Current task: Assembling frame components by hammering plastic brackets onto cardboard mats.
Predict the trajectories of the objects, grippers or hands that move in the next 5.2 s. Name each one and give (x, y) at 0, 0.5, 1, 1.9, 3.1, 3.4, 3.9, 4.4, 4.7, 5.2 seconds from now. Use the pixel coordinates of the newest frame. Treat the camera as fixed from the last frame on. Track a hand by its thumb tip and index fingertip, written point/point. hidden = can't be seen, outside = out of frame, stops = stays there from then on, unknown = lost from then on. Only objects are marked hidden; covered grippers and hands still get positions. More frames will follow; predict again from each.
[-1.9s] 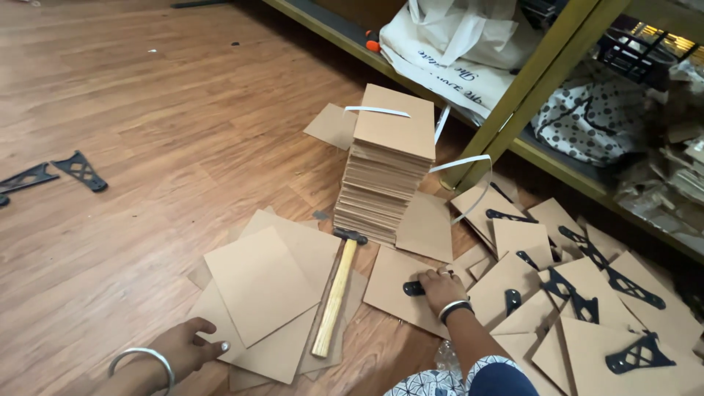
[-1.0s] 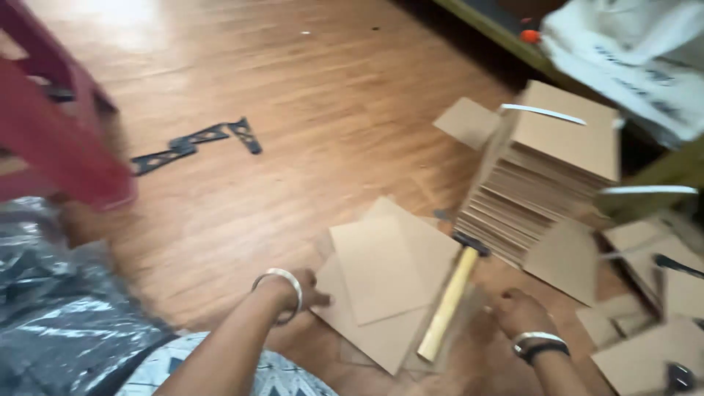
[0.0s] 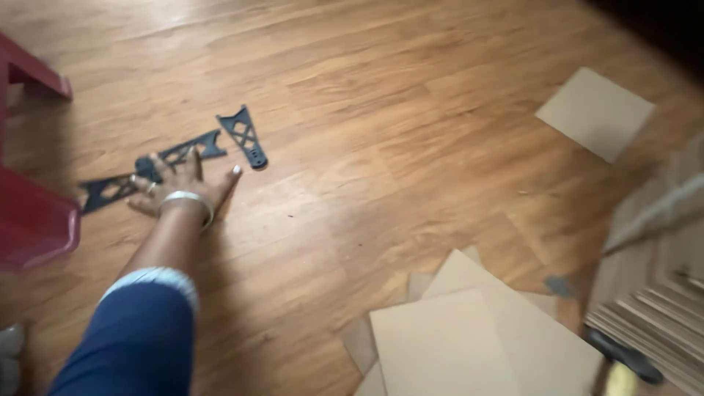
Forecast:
black plastic bracket: (117, 188) outside outside outside outside outside outside outside outside outside
black plastic bracket: (185, 152) (225, 323) outside stops
brown cardboard mat: (442, 352) (442, 352) (442, 352) (442, 352) (433, 384) outside (447, 394) (446, 393) (437, 387) (426, 394)
left hand: (242, 170)/(192, 147) (232, 323)/(188, 267) outside outside outside outside outside/(403, 395) outside/(414, 395) outside/(383, 359) outside/(377, 370)
right hand: (585, 391)/(605, 370) outside outside outside outside outside outside outside outside outside

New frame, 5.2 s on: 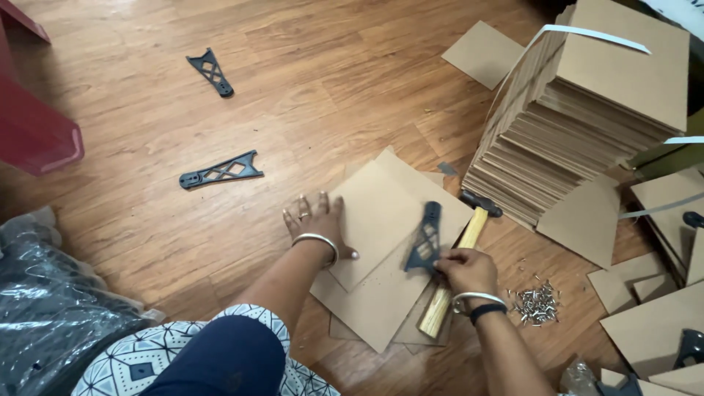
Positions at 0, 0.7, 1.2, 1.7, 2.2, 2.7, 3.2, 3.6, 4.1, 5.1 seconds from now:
black plastic bracket: (427, 239) (376, 254) (377, 251) (377, 250) (377, 248) (376, 249) stops
brown cardboard mat: (373, 223) (388, 231) stops
left hand: (358, 258)/(338, 195) (369, 250)/(364, 207) (371, 247)/(365, 207) (370, 246)/(365, 207) (373, 246)/(356, 200) (381, 249)/(355, 199) (378, 246)/(344, 193) stops
right hand: (439, 262)/(442, 258) (387, 279)/(392, 274) (388, 276)/(392, 271) (387, 273)/(391, 272) (388, 272)/(391, 271) (387, 274)/(389, 273) (516, 255)/(530, 256) (498, 270)/(508, 276) (393, 208)/(404, 202) (389, 209)/(403, 203)

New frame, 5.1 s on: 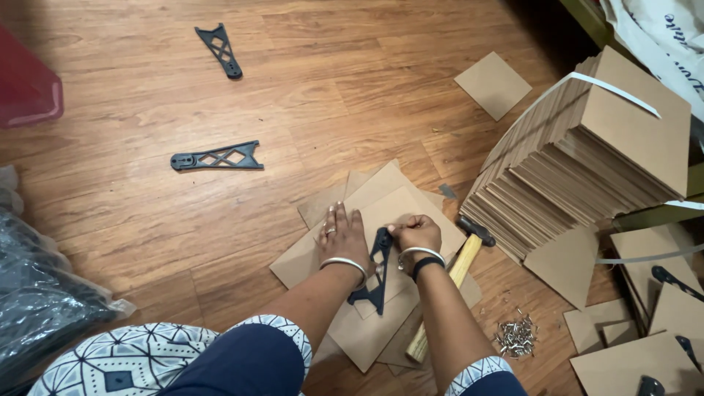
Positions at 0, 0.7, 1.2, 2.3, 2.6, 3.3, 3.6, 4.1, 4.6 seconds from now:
wooden-handled hammer: (451, 284) (449, 290) (472, 287) (437, 295) (420, 304) (420, 304) (420, 304) (420, 304) (438, 293)
left hand: (380, 266)/(353, 208) (376, 263)/(355, 206) (376, 267)/(357, 208) (380, 263)/(366, 208) (383, 272)/(360, 210) (377, 272)/(358, 211) (369, 252)/(359, 209) (366, 260)/(357, 211) (373, 270)/(357, 213)
right hand: (390, 226)/(406, 223) (428, 283)/(451, 287) (460, 328)/(474, 314) (440, 298)/(443, 305) (520, 306)/(522, 305) (408, 240)/(420, 236) (396, 244)/(411, 237) (414, 250)/(436, 251) (429, 325)/(437, 315)

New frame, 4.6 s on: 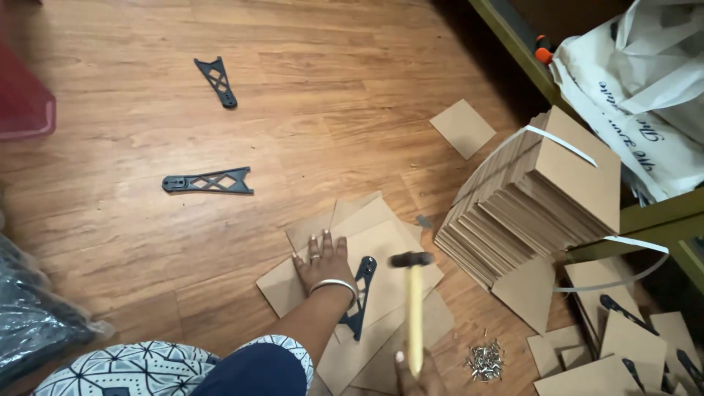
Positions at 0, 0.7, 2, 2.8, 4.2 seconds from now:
wooden-handled hammer: (415, 314) (451, 312) (448, 340) (446, 335) (390, 325)
black plastic bracket: (360, 297) (360, 297) (366, 284) (369, 291) hidden
left hand: (354, 292)/(341, 238) (349, 277)/(344, 236) (388, 305)/(385, 276) (383, 312)/(388, 285) (358, 327)/(334, 260)
right hand: (406, 347)/(412, 337) (415, 347)/(414, 340) (441, 334)/(417, 355) (409, 340)/(442, 349) (397, 363)/(405, 355)

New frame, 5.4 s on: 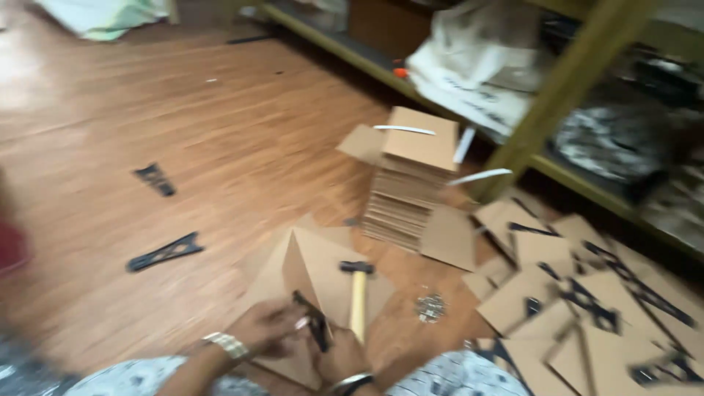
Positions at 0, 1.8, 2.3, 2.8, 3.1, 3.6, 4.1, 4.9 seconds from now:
black plastic bracket: (166, 253) (166, 253) (166, 253) (166, 253) (166, 253) (166, 253) (183, 251) (305, 277)
brown cardboard mat: (449, 235) (449, 235) (434, 225) (445, 233) (359, 258) (283, 267) (283, 267) (293, 264)
right hand: (303, 341)/(327, 308) (412, 246)/(430, 238) (417, 249)/(427, 237) (467, 235)/(463, 237) (390, 282)/(388, 279) (335, 353)/(332, 353) (325, 350)/(331, 342) (318, 290)/(319, 293)

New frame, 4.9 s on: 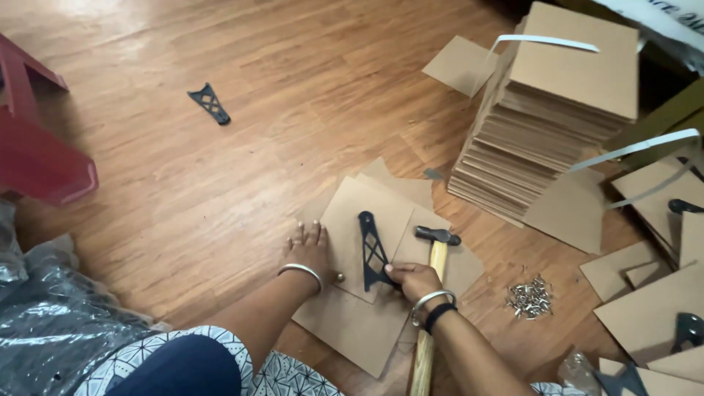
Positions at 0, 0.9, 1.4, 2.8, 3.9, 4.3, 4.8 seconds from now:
wooden-handled hammer: (430, 308) (430, 308) (430, 308) (430, 308) (430, 308) (430, 308) (436, 294)
black plastic bracket: (374, 252) (360, 256) (360, 256) (360, 262) stops
left hand: (345, 269)/(323, 217) (356, 272)/(325, 221) (355, 270)/(324, 221) (353, 256)/(328, 222) (352, 250)/(330, 223) stops
right hand: (387, 268)/(387, 271) (377, 277)/(381, 277) (375, 277)/(380, 277) (522, 255)/(530, 269) (368, 222)/(385, 214) (367, 218)/(382, 212) (441, 299)/(448, 308)

